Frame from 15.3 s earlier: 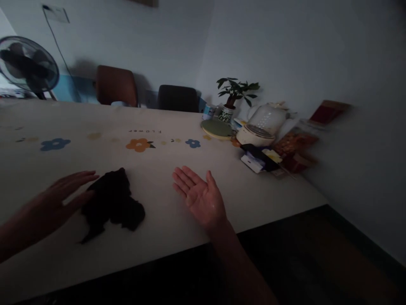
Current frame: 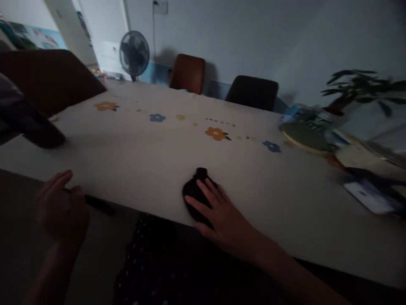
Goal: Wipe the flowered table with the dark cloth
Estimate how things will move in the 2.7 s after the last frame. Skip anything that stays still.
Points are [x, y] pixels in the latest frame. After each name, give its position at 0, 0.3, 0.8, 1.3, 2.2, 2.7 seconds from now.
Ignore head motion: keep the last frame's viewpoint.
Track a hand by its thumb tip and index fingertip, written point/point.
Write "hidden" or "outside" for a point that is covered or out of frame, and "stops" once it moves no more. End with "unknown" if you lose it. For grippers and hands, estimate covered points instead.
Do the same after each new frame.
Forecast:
dark cloth: [200, 195] [181, 189] [77, 173] [111, 169] [212, 158] [145, 141]
left hand: [76, 189]/[65, 175] [73, 191]/[61, 177] [74, 186]/[59, 178] [76, 185]/[65, 179] [59, 164]/[73, 163] [81, 158]/[88, 161]
right hand: [195, 221]/[185, 198] [183, 213]/[167, 196] [80, 187]/[64, 172] [119, 180]/[105, 173] [209, 173]/[203, 157] [139, 148]/[134, 138]

